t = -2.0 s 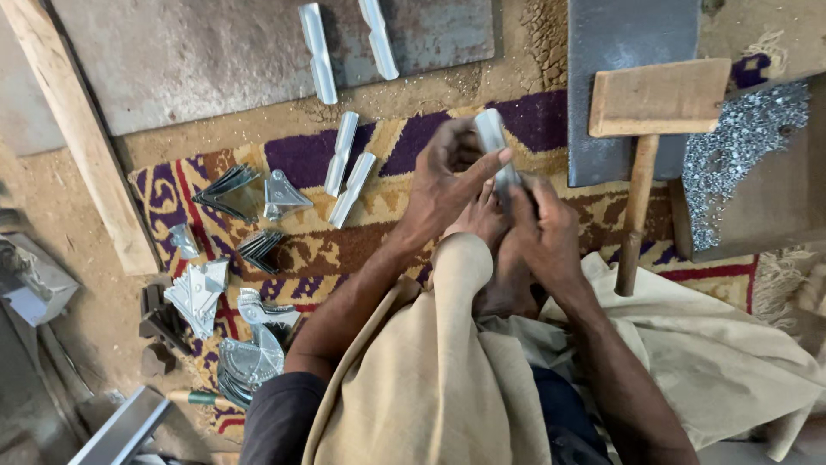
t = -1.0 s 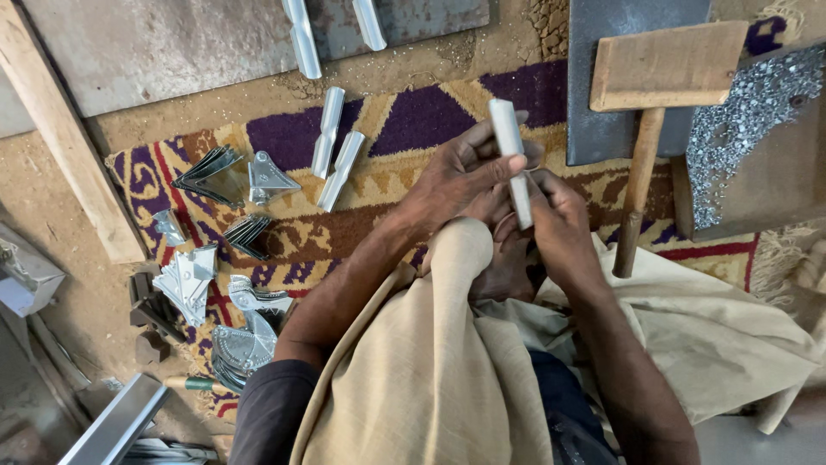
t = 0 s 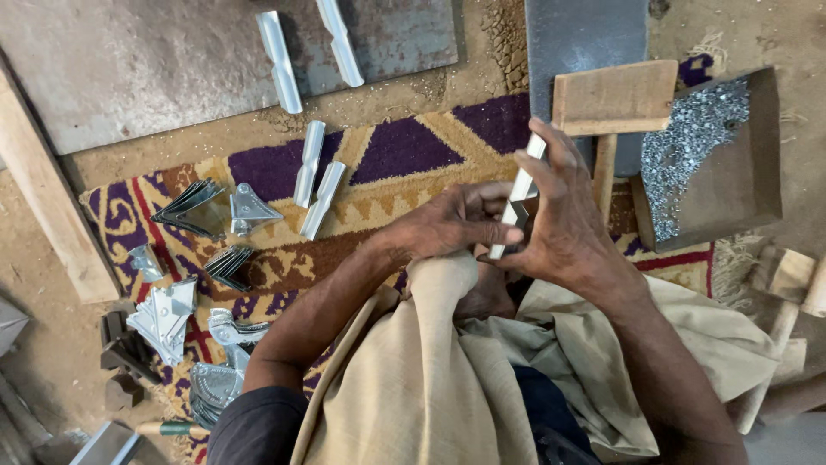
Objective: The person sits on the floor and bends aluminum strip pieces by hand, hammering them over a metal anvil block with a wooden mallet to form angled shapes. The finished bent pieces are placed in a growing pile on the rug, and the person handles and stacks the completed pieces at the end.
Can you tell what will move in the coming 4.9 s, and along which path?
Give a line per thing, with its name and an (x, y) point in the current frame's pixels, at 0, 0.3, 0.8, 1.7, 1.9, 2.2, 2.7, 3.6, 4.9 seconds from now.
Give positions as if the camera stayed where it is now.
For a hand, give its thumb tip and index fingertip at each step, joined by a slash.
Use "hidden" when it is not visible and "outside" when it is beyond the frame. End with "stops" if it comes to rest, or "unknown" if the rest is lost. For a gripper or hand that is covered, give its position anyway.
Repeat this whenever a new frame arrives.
wooden mallet: (607, 139) (607, 139) (649, 124) outside (583, 77) outside (573, 83) outside (637, 102)
notched metal strip stack: (519, 196) (501, 94) (541, 82) (544, 76) (546, 89) (546, 74) (541, 84) (542, 72) (546, 81)
left hand: (515, 237)/(529, 200) (522, 121)/(514, 101) (563, 120)/(540, 92) (565, 109)/(545, 127) (564, 108)/(533, 130) (564, 111)/(546, 123) (563, 112)/(550, 110) (560, 107)/(548, 98) (562, 81)/(547, 58)
right hand: (481, 261)/(526, 152) (594, 188)/(683, 158) (615, 203)/(607, 228) (725, 188)/(675, 207) (616, 152)/(609, 173) (700, 169)/(671, 161) (626, 149)/(625, 171) (821, 149)/(739, 154) (633, 193)/(623, 215)

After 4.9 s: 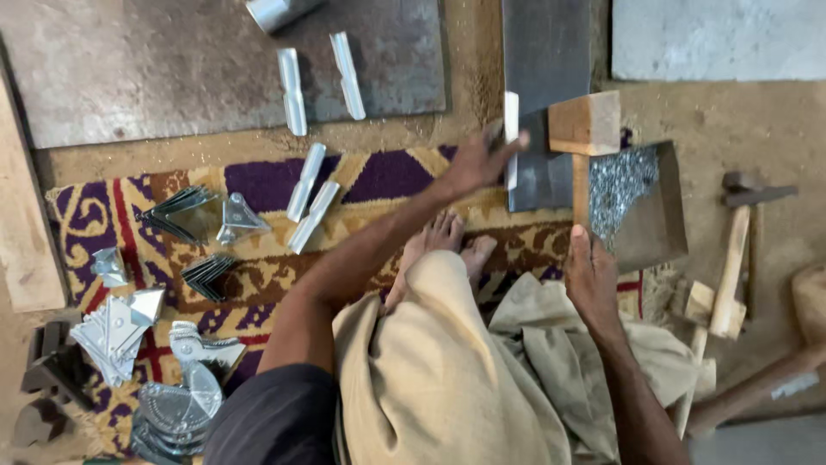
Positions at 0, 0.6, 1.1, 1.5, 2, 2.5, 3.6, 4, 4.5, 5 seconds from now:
wooden mallet: (581, 160) (575, 185) (549, 231) (588, 183) (661, 151) (698, 195) (690, 166) (724, 164) (594, 189) (590, 153)
notched metal strip stack: (511, 139) (509, 127) (508, 123) (508, 124) (513, 125) (512, 124) stops
left hand: (524, 140)/(512, 122) (523, 86)/(509, 88) (521, 89)/(505, 87) (521, 91)/(511, 94) (530, 91)/(520, 89) (526, 89)/(514, 87) (527, 84)/(517, 88) (526, 84)/(513, 85) (527, 84)/(515, 88) (526, 85)/(510, 81)
right hand: (580, 231)/(571, 250) (572, 244)/(562, 265) (559, 280)/(559, 303) (596, 268)/(577, 288) (614, 244)/(596, 263) (601, 259)/(597, 260) (619, 263)/(615, 271) (621, 252)/(612, 259) (586, 261)/(590, 274) (591, 245)/(586, 262)

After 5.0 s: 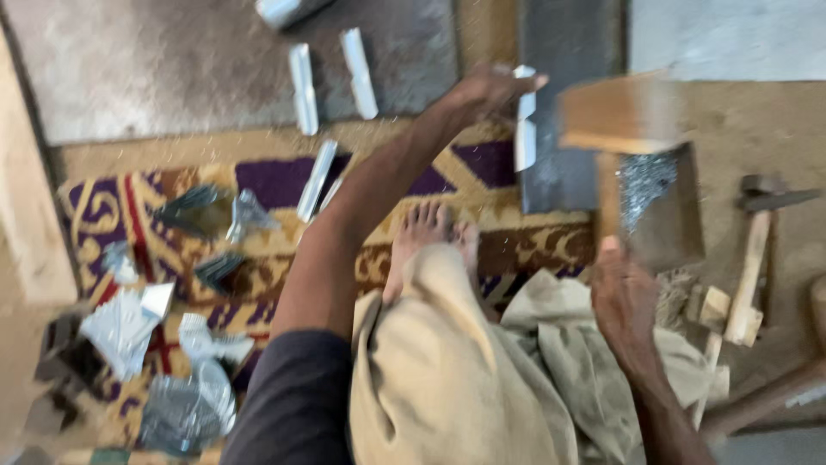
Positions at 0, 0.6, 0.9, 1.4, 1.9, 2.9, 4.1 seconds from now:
wooden mallet: (609, 155) (584, 195) (580, 181) (585, 180) (585, 180) (587, 161) (782, 130)
notched metal strip stack: (525, 118) (523, 120) (481, 135) (499, 168) (508, 180) (524, 139) (526, 148)
left hand: (543, 84)/(526, 80) (537, 83)/(515, 81) (480, 69)/(502, 85) (474, 93)/(524, 113) (503, 216)/(502, 172) (547, 165)/(532, 157) (547, 172)/(522, 157)
right hand: (608, 250)/(601, 266) (584, 260)/(578, 272) (566, 241)/(561, 261) (519, 209)/(509, 195) (513, 177)/(524, 169) (575, 224)/(568, 240) (653, 218)/(628, 234)

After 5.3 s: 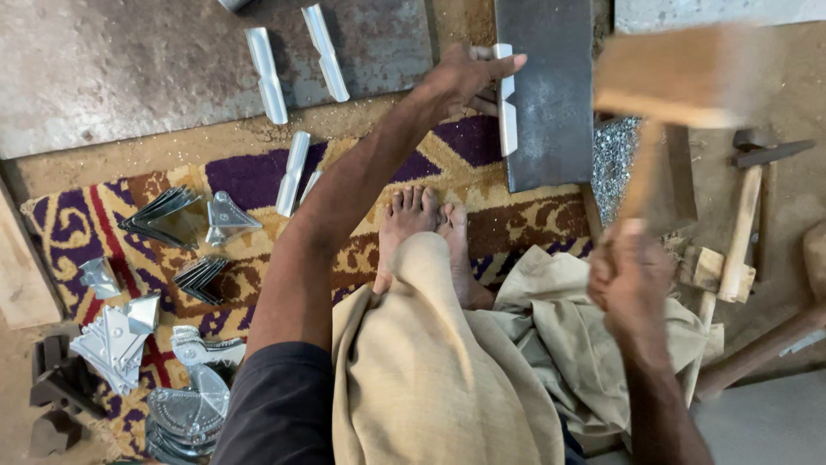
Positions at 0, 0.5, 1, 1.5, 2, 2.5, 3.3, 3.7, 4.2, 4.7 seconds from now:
wooden mallet: (653, 132) (729, 169) (578, 151) (575, 143) stops
notched metal strip stack: (506, 99) (508, 99) (459, 108) (447, 148) (403, 165) (407, 160) (390, 154) (407, 163) (385, 138) (372, 122)
single notched metal strip: hidden hidden hidden hidden hidden hidden (438, 154) (433, 124) stops
single notched metal strip: hidden hidden hidden hidden hidden hidden hidden hidden (418, 132) (407, 114)
left hand: (518, 62)/(504, 62) (524, 56)/(508, 56) (457, 41)/(485, 62) (420, 130)/(451, 100) (428, 190)/(421, 145) (419, 181)/(415, 149) (400, 171)/(394, 146) (413, 184)/(412, 156) (396, 147)/(363, 119) (341, 54)/(319, 38)
right hand: (611, 235)/(595, 251) (615, 247)/(603, 269) (573, 209)/(555, 243) (490, 187)/(495, 173) (429, 165)/(427, 166) (426, 160)/(425, 163) (438, 143)/(448, 136) (417, 164)/(415, 164) (444, 137)/(452, 139) (424, 160)/(430, 157)

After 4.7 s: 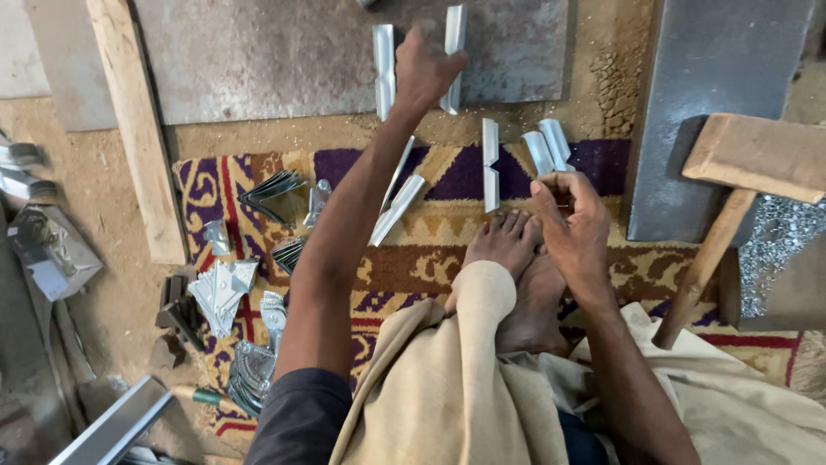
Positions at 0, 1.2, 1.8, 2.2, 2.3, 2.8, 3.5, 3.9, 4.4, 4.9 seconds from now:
notched metal strip stack: (453, 59) (540, 209) (530, 201) (546, 216) (545, 217) (546, 220) (476, 186) (483, 158) stops
notched metal strip stack: (385, 74) (385, 74) (385, 74) (385, 74) (385, 74) (385, 74) (385, 74) (385, 74) (451, 97) (530, 157)
single notched metal strip: hidden hidden (553, 190) (510, 187) stops
single notched metal strip: hidden hidden hidden hidden hidden hidden (557, 194) (564, 137) (584, 130) (584, 130)
left hand: (468, 54)/(448, 35) (533, 209)/(537, 171) (521, 199)/(522, 164) (532, 215)/(536, 177) (532, 213)/(537, 178) (531, 211)/(537, 186) (493, 167)/(476, 152) (391, 103)/(365, 88) (443, 102)/(449, 96) (512, 166)/(520, 137)
right hand: (537, 185)/(544, 181) (545, 191)/(543, 185) (560, 175)/(561, 168) (545, 186)/(537, 186) (549, 184)/(540, 187) (550, 185)/(540, 183) (594, 161)/(588, 167) (546, 175)/(553, 174) (525, 193)/(533, 179) (522, 207)/(531, 189)

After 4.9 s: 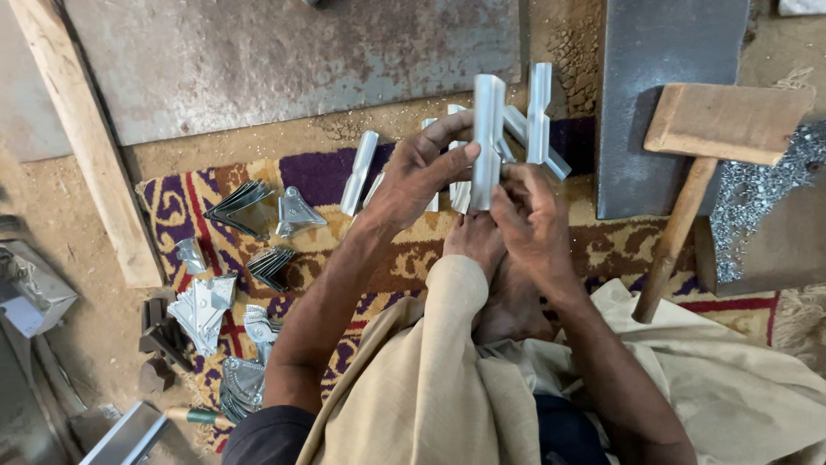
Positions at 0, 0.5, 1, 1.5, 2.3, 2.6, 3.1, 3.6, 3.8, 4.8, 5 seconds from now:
notched metal strip stack: (487, 142) (485, 190) (485, 198) (478, 189) (484, 195) (467, 185) (485, 142) stops
notched metal strip stack: (359, 173) (359, 173) (359, 173) (359, 173) (359, 173) (359, 173) (361, 160) (407, 160) (446, 160) (473, 209) (474, 206)
single notched metal strip: hidden hidden hidden (514, 153) (493, 140) (493, 140) hidden hidden hidden hidden hidden
single notched metal strip: hidden hidden hidden hidden hidden (502, 179) (508, 147) stops
left hand: (472, 153)/(479, 123) (490, 189)/(491, 147) (490, 199)/(487, 159) (482, 190)/(479, 152) (479, 193)/(475, 147) (472, 176)/(461, 149) (363, 156)/(346, 136) (393, 148)/(399, 137) (436, 163)/(442, 143) (479, 211)/(479, 171) (479, 206)/(476, 167)
right hand: (488, 193)/(495, 175) (506, 178)/(504, 165) (506, 175)/(500, 175) (515, 164)/(516, 155) (504, 174)/(502, 171) (523, 165)/(521, 162) (515, 167)/(517, 166) (451, 206)/(466, 174) (461, 210)/(462, 188) (490, 186)/(486, 185) (493, 181)/(488, 182)

